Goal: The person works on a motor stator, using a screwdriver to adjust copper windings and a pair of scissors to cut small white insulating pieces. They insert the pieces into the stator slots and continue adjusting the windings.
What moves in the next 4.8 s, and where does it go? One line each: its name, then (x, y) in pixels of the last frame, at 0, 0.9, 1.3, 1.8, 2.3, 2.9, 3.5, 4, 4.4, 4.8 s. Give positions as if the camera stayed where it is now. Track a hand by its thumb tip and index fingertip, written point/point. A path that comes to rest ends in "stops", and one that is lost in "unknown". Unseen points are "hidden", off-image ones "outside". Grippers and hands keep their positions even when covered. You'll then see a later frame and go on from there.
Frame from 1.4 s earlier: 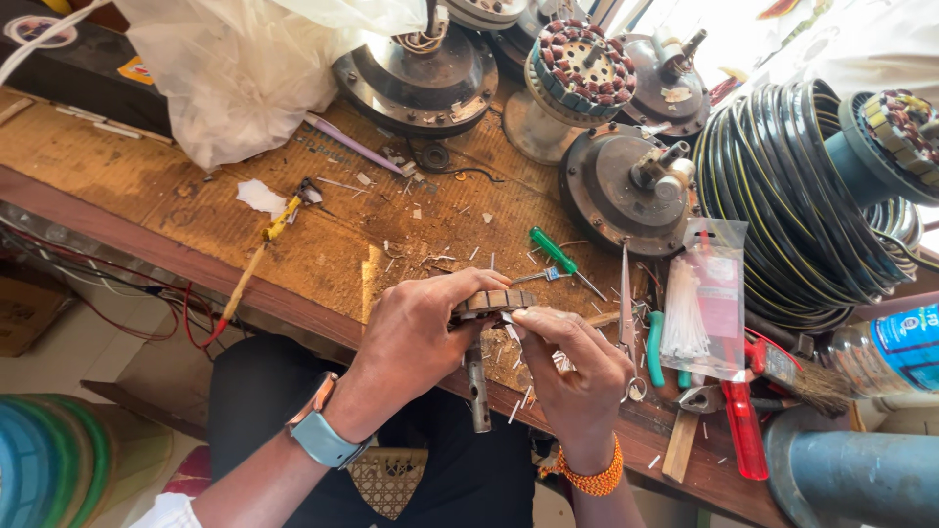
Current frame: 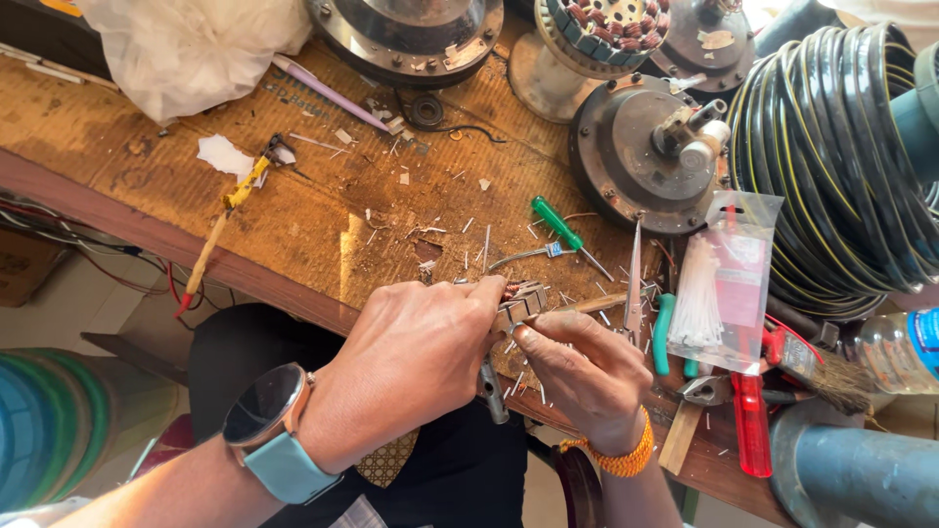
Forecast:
round motor stator with copper windings: (506, 305) (489, 288) (487, 287) (478, 316) (460, 332) (469, 350) (462, 358) (461, 342) (492, 265) (476, 275)
steel motor shaft: (491, 390) (488, 375) (483, 373) (439, 388) (445, 401) (445, 416) (458, 328) (456, 317) (471, 326) (463, 340)
green-handled screwdriver: (566, 235) (566, 235) (566, 235) (566, 235) (566, 235) (566, 235) (566, 235) (566, 235) (566, 235) (556, 218)
left hand: (473, 335)/(479, 306) (464, 322)/(478, 279) (468, 319)/(481, 282) (454, 349)/(494, 298) (466, 358)/(447, 309) (463, 385)/(456, 330) (471, 388)/(448, 361) (487, 364)/(448, 330) (501, 280)/(479, 253) (475, 319)/(461, 274)
right hand: (524, 339)/(524, 326) (492, 353)/(496, 317) (492, 338)/(492, 305) (484, 331)/(522, 281) (472, 348)/(482, 294) (479, 355)/(494, 310) (487, 370)/(507, 319) (488, 350)/(502, 300) (521, 274)/(519, 231) (563, 236)/(568, 202)

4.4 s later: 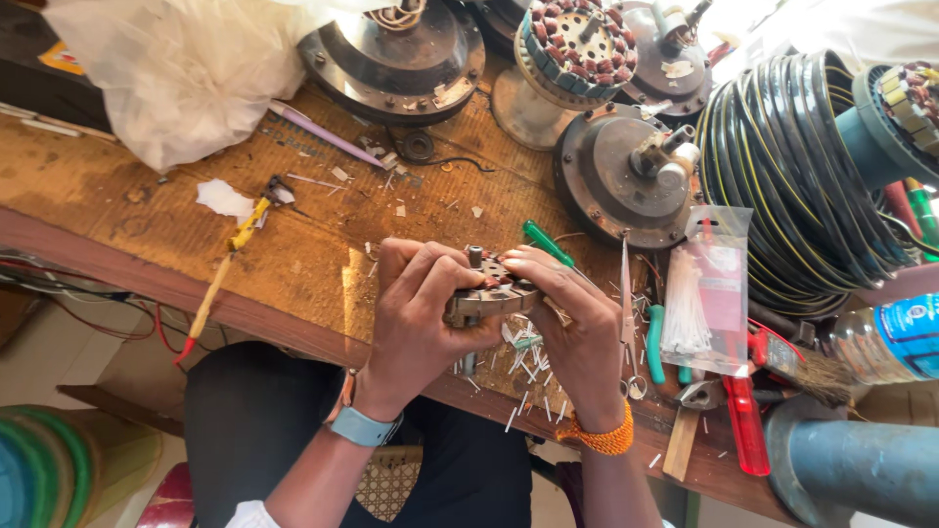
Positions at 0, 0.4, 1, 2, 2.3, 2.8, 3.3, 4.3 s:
round motor stator with copper windings: (487, 289) (472, 299) (481, 299) (487, 300) (486, 301) (486, 298) (481, 294) (466, 302)
green-handled screwdriver: (549, 246) (544, 240) (713, 287) (613, 349) (593, 352) (575, 350) (661, 328) (577, 318)
left hand: (497, 303)/(475, 278) (474, 342)/(459, 299) (456, 341)/(474, 288) (489, 343)/(503, 275) (483, 347)/(515, 278) (475, 334)/(514, 288) (492, 339)/(496, 289) (466, 341)/(481, 290)
right hand: (515, 296)/(511, 255) (552, 257)/(554, 225) (745, 295)/(783, 255) (597, 354)/(694, 314) (573, 355)/(630, 328) (540, 340)/(562, 323) (640, 328)/(680, 297) (563, 325)/(604, 300)

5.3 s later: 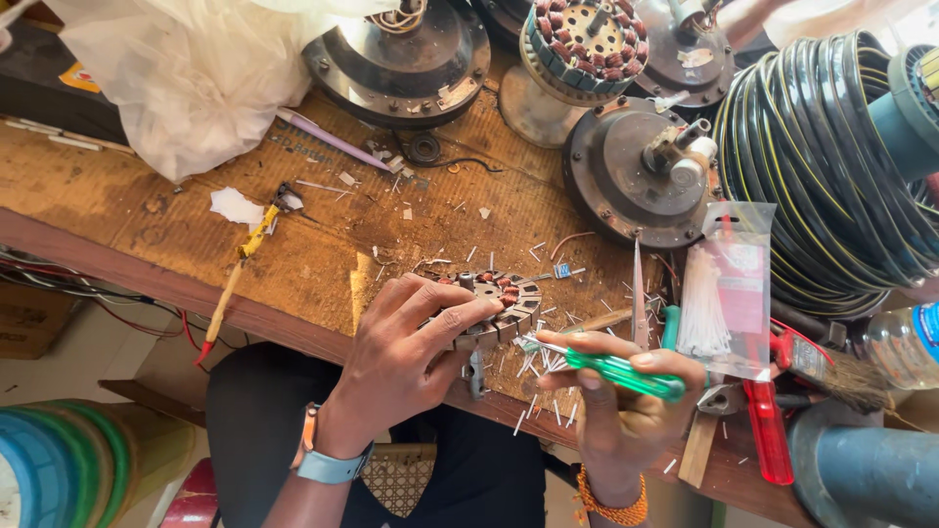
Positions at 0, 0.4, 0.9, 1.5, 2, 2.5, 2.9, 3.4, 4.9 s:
round motor stator with copper windings: (478, 305) (479, 307) (480, 304) (490, 305) (494, 308) (485, 302) (486, 308) (430, 262) (431, 336)
steel motor shaft: (474, 370) (478, 373) (479, 372) (481, 371) (482, 371) (482, 367) (485, 374) (409, 291) (548, 291)
green-handled screwdriver: (609, 368) (590, 382) (575, 396) (585, 383) (561, 396) (649, 402) (529, 283) stops
left hand: (469, 342)/(494, 301) (471, 337)/(501, 291) (480, 326)/(506, 293) (490, 341)/(507, 290) (484, 330)/(511, 294) (481, 333)/(499, 293) (497, 350)/(502, 297) (346, 216)/(363, 219) (403, 284)/(435, 293)
right hand: (597, 366)/(647, 357) (566, 376)/(605, 365) (549, 379)/(567, 368) (565, 371)/(584, 358) (529, 379)/(546, 364) (610, 376)/(633, 356) (631, 274)/(640, 256) (622, 323)/(599, 310) (671, 246)/(677, 246)

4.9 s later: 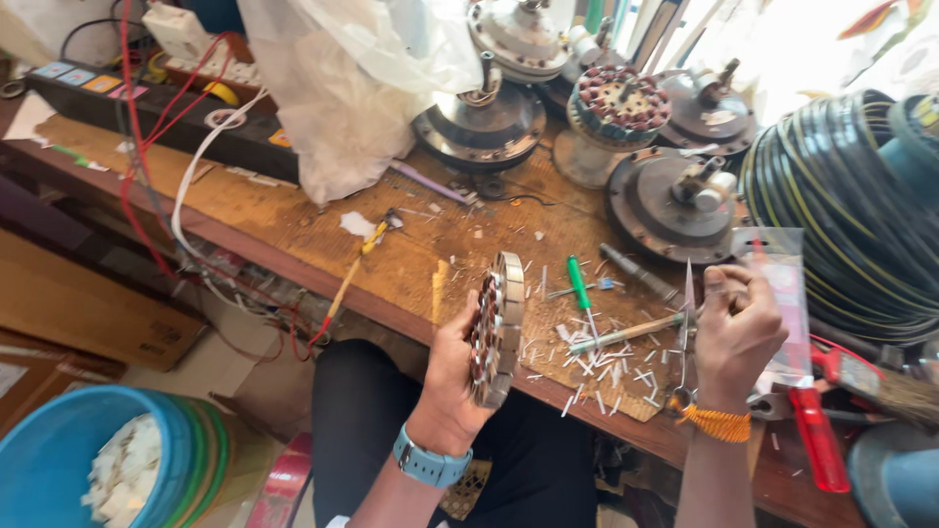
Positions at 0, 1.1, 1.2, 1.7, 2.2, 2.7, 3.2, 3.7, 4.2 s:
round motor stator with copper windings: (496, 330) (863, 435) (849, 429) (894, 449) (799, 424) (538, 304) (500, 296) (501, 305) (497, 304)
left hand: (474, 292)/(501, 295) (522, 290)/(488, 249) (539, 328)/(515, 278) (517, 319)/(516, 284) (453, 257)/(439, 256) (448, 365)/(447, 348) (394, 432)/(393, 420) (430, 365)/(429, 356) (390, 398)/(389, 385)
right hand: (710, 271)/(718, 274) outside/(887, 365) outside/(878, 374) outside/(891, 372) (928, 506)/(811, 332) (562, 306)/(541, 246) (476, 348)/(483, 242) (645, 333)/(648, 296) (477, 368)/(480, 260)

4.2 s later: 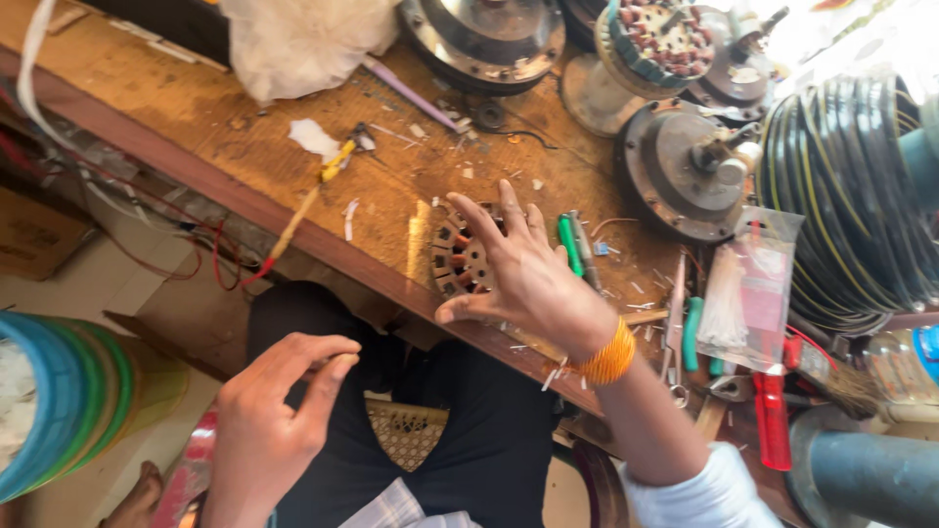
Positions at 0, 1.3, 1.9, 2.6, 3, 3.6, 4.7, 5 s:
round motor stator with copper windings: (481, 258) (505, 282) (506, 265) (504, 281) (510, 272) (502, 273) stops
left hand: (348, 360)/(347, 345) (426, 344)/(562, 286) (514, 340)/(556, 213) (442, 349)/(564, 260) (495, 357)/(538, 213) (477, 318)/(472, 286) (495, 361)/(512, 233) (513, 345)/(542, 226)
right hand: (446, 325)/(461, 200) (694, 396)/(725, 363) (738, 426)/(737, 406) (754, 481)/(757, 452) (770, 474)/(762, 436) (509, 299)/(515, 287) (537, 334)/(544, 321) (573, 307)/(568, 306)

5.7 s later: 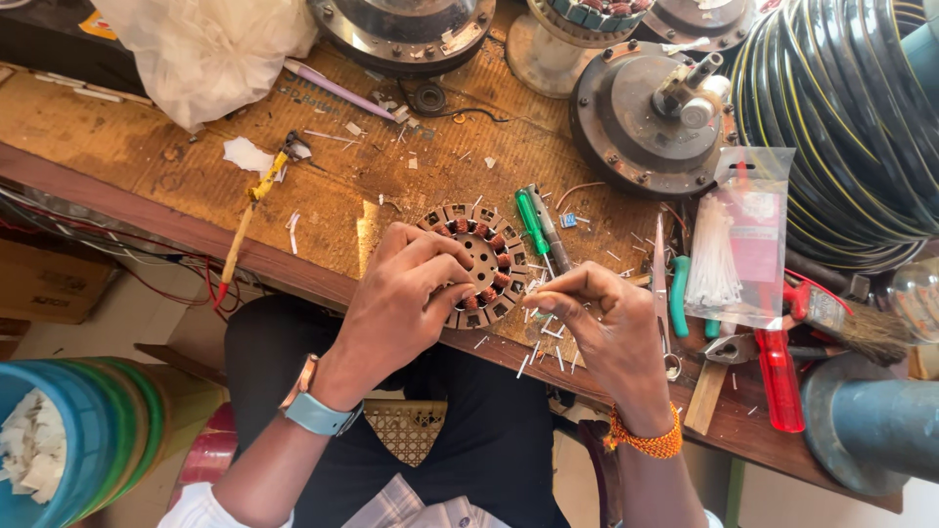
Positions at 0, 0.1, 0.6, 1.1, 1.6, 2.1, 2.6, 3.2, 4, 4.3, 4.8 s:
steel scissors: (660, 293) (660, 293) (660, 293) (660, 293) (659, 302) (797, 413) (564, 468) (466, 350) (453, 341) (459, 337) (529, 376)
left hand: (467, 293)/(459, 280) (458, 292)/(451, 285) (413, 404)/(370, 394) (428, 319)/(400, 261) (455, 325)/(461, 206) (430, 290)/(428, 281) (413, 322)/(408, 314) (405, 323)/(410, 323) (418, 344)/(424, 342) (422, 352)/(430, 350) (424, 332)/(429, 282)
right hand: (542, 294)/(541, 291) (544, 291)/(543, 287) (666, 248)/(672, 246) (615, 254)/(619, 246) (648, 355)/(686, 274) (766, 397)/(771, 378) (590, 471)/(577, 471) (476, 381)/(472, 341) (477, 357)/(467, 330) (479, 349)/(474, 327) (522, 386)/(526, 363)

